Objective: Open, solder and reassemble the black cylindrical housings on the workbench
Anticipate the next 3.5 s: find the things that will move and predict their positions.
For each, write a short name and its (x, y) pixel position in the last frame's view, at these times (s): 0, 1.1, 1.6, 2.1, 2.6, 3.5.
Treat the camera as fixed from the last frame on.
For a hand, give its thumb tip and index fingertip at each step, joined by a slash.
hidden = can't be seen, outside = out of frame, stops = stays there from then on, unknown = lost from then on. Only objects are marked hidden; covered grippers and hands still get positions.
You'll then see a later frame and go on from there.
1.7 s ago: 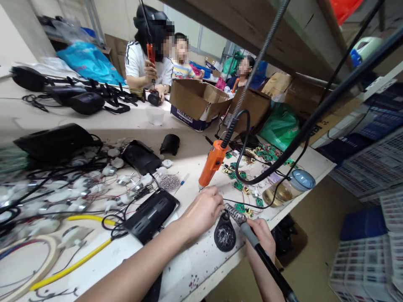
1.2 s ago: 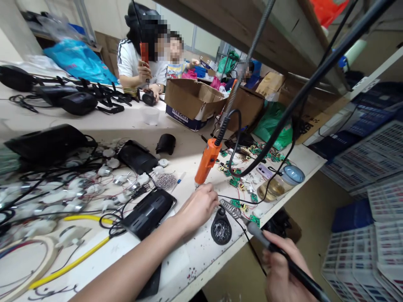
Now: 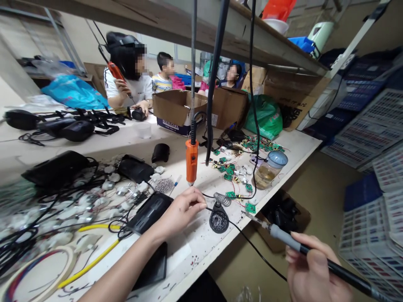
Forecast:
black cylindrical housing with bracket: (150, 213) (150, 213) (150, 213) (150, 213) (150, 213) (74, 281)
soldering iron: (301, 247) (256, 223) (252, 231) (252, 231) (252, 231) hidden
left hand: (206, 202)/(204, 209) (112, 281)/(121, 271) unknown
right hand: (312, 248)/(297, 238) (248, 220)/(242, 215) (201, 266)/(199, 269) (163, 296)/(167, 250) (153, 247)/(155, 219) (82, 298)/(62, 252)

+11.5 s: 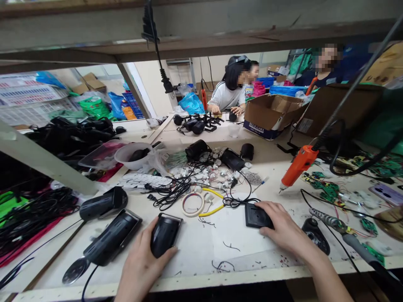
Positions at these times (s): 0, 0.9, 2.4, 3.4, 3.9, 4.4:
black cylindrical housing with bracket: (165, 234) (154, 237) (151, 244) stops
black cylindrical housing with perforated end: (232, 159) (234, 148) (194, 222) (201, 226) (203, 225) (209, 231)
black rectangular base plate: (258, 216) (247, 225) (247, 225) (247, 225) (247, 225) hidden
left hand: (171, 241)/(156, 219) (152, 248)/(148, 230) (199, 231)/(182, 207) (186, 232)/(192, 215) (190, 240)/(192, 215) (201, 265)/(196, 220)
right hand: (266, 227)/(254, 206) (232, 150)/(240, 147) (196, 251)/(201, 208) (214, 228)/(211, 197) (210, 227)/(208, 198) (218, 233)/(209, 203)

